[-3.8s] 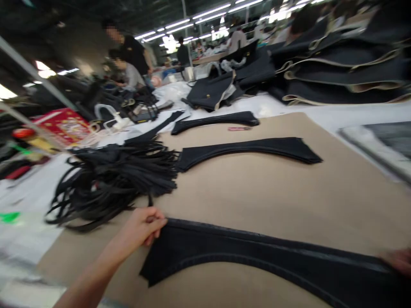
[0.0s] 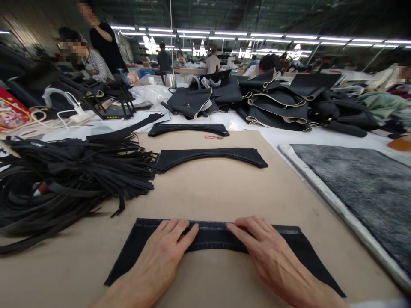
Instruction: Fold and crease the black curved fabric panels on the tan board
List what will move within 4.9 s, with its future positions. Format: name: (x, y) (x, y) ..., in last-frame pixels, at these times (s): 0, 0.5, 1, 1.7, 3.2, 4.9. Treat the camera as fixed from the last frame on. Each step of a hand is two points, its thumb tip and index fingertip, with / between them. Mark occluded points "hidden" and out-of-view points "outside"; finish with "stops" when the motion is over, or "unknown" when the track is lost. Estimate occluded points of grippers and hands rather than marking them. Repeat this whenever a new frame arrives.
black curved fabric panel: (212, 239) (205, 238) (191, 237) (195, 235) (215, 236) (219, 236)
thin black strip: (212, 224) (205, 223) (186, 224) (197, 225) (217, 225) (384, 303)
left hand: (177, 238)/(198, 227) (162, 237)/(181, 227) (123, 232)/(133, 222) (127, 232)/(131, 217) (133, 244)/(146, 230) unknown

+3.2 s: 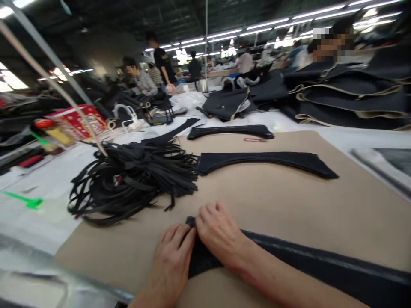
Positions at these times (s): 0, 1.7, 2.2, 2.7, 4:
black curved fabric panel: (273, 254) (276, 255) (277, 256) (278, 256) (269, 263)
thin black strip: (273, 241) outside hidden hidden outside
right hand: (200, 223)/(200, 228) outside outside outside (369, 303)/(327, 263)

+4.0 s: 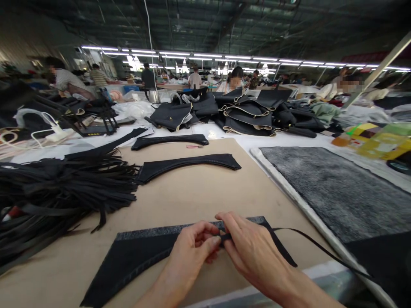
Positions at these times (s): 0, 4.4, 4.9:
black curved fabric panel: (180, 240) (197, 240) (202, 235)
thin black strip: (295, 231) (198, 228) (203, 223)
left hand: (225, 235)/(219, 236) (119, 232)/(107, 237) (161, 233)/(184, 221)

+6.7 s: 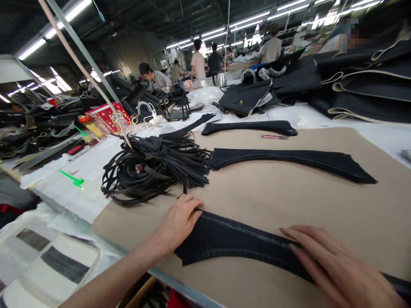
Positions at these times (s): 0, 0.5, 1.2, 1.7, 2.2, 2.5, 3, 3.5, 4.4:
black curved fabric panel: (276, 252) (284, 250) (281, 251) (286, 250) (247, 244) (249, 244) (256, 248) (271, 249) (301, 259)
left hand: (199, 211)/(204, 207) (198, 210)/(201, 216) (192, 223)/(202, 218) (206, 229)/(218, 225) (205, 229)/(225, 224) (213, 233)/(231, 227) (221, 236)/(240, 230) (229, 236)/(253, 233) (257, 244)/(290, 244)
right hand: (299, 252)/(281, 233) (225, 221)/(223, 222) (231, 236)/(222, 232) (231, 234)/(223, 228) (254, 240)/(250, 240) (257, 243)/(249, 240) (260, 244)/(253, 236) (289, 253)/(285, 252) (334, 269)/(323, 264)

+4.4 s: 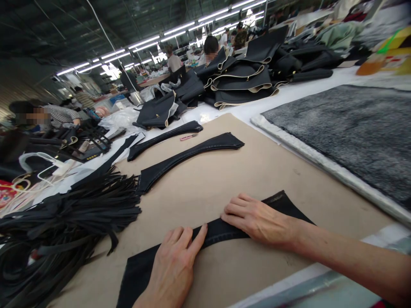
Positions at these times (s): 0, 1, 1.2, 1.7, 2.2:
black curved fabric panel: (214, 232) (223, 228) (224, 227) stops
left hand: (184, 245)/(206, 225) (216, 235)/(227, 217) (218, 233)/(228, 216) (233, 227)/(238, 218) (249, 225)/(252, 206)
right hand: (230, 224)/(227, 224) (251, 212)/(245, 214) (255, 216)/(244, 214) (267, 204)/(256, 205) (281, 208)/(262, 203)

